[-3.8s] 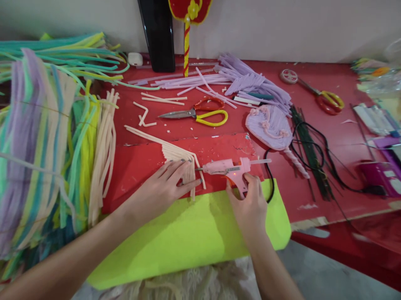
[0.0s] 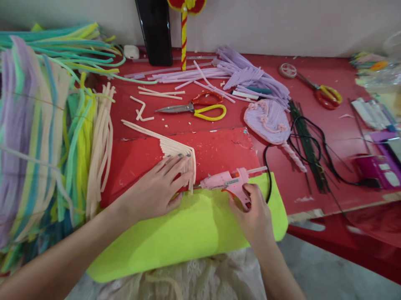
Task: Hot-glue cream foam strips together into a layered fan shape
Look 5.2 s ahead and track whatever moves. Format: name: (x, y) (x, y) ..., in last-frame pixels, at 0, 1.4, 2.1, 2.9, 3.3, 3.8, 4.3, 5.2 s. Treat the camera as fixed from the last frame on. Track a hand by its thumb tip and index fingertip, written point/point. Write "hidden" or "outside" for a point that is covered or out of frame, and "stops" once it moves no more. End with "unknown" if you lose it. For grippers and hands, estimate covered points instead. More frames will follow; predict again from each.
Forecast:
pink hot glue gun: (232, 182) (232, 122) stops
left hand: (179, 192)/(192, 174) (178, 184)/(188, 166) (179, 182)/(190, 163) stops
right hand: (233, 197)/(239, 189) (237, 136)/(239, 134) (201, 168)/(195, 167) (200, 169)/(195, 170) (200, 169)/(195, 168) (199, 169)/(197, 164) (204, 165)/(196, 160) (206, 166)/(195, 161)

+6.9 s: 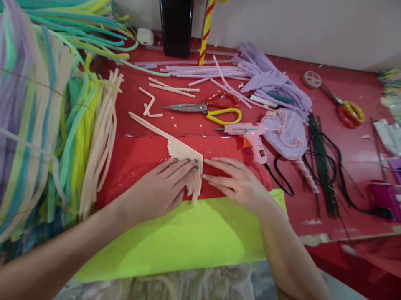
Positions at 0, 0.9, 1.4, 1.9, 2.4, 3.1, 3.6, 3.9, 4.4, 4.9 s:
right hand: (216, 182)/(204, 178) (214, 186)/(203, 181) (214, 189)/(204, 187) (215, 191)/(203, 188) (215, 192)/(203, 188) (212, 175)/(209, 172) (209, 173)/(204, 168) (209, 173)/(203, 171) (207, 181)/(202, 171) (205, 189)/(200, 170)

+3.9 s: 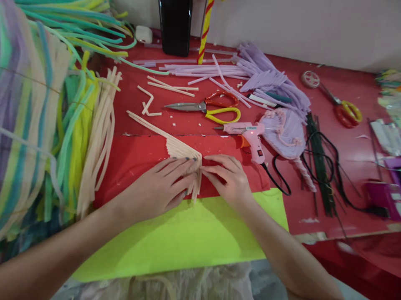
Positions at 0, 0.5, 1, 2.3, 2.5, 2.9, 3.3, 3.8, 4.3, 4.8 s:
right hand: (208, 172)/(202, 170) (206, 180)/(201, 170) (203, 188)/(199, 169) (208, 179)/(202, 173) (207, 179)/(202, 174) stops

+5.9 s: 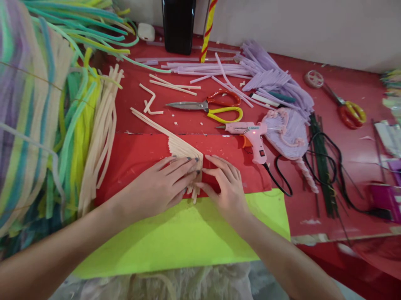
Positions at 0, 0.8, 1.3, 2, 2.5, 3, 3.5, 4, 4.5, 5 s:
cream fan of glued strips: (189, 155) (189, 155) (190, 154) (184, 161) (185, 161) (203, 140) (204, 136) (206, 133) (206, 136) (203, 137)
left hand: (185, 188)/(199, 173) (182, 185)/(198, 171) (180, 183)/(197, 173) (168, 161)/(167, 157) (164, 156)/(173, 155) (133, 129)/(161, 129) (170, 146)/(172, 145) (182, 157)/(181, 148) (181, 159)/(182, 151) (182, 159)/(183, 145)
right hand: (200, 182)/(203, 173) (213, 176)/(204, 165) (215, 173)/(207, 166) (207, 158)/(205, 151) (190, 158)/(196, 156) (214, 143)/(212, 141) (206, 145)/(206, 134) (200, 144)/(201, 135) (200, 145)/(201, 135) (194, 148)/(196, 138)

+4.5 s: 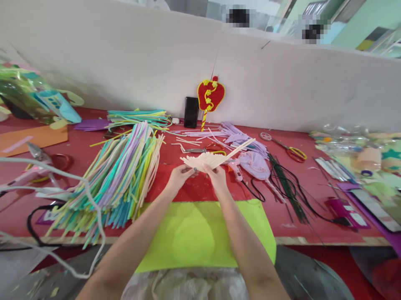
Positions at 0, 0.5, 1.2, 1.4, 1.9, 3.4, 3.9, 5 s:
cream fan of glued strips: (207, 162) (205, 162) (205, 161) (205, 161) (203, 164) (191, 166) (197, 168) (193, 165)
left hand: (197, 169)/(196, 169) (197, 170)/(196, 167) (196, 169)/(196, 166) (196, 170)/(195, 167) (194, 169)/(192, 164) (181, 163)/(181, 159) (196, 178)/(197, 170) (184, 166)/(184, 166)
right hand: (204, 165)/(204, 163) (202, 166)/(202, 164) (203, 166)/(203, 164) (202, 166)/(202, 164) (199, 168)/(200, 165) (208, 209)/(203, 198) (198, 178)/(197, 164) (206, 172)/(201, 165)

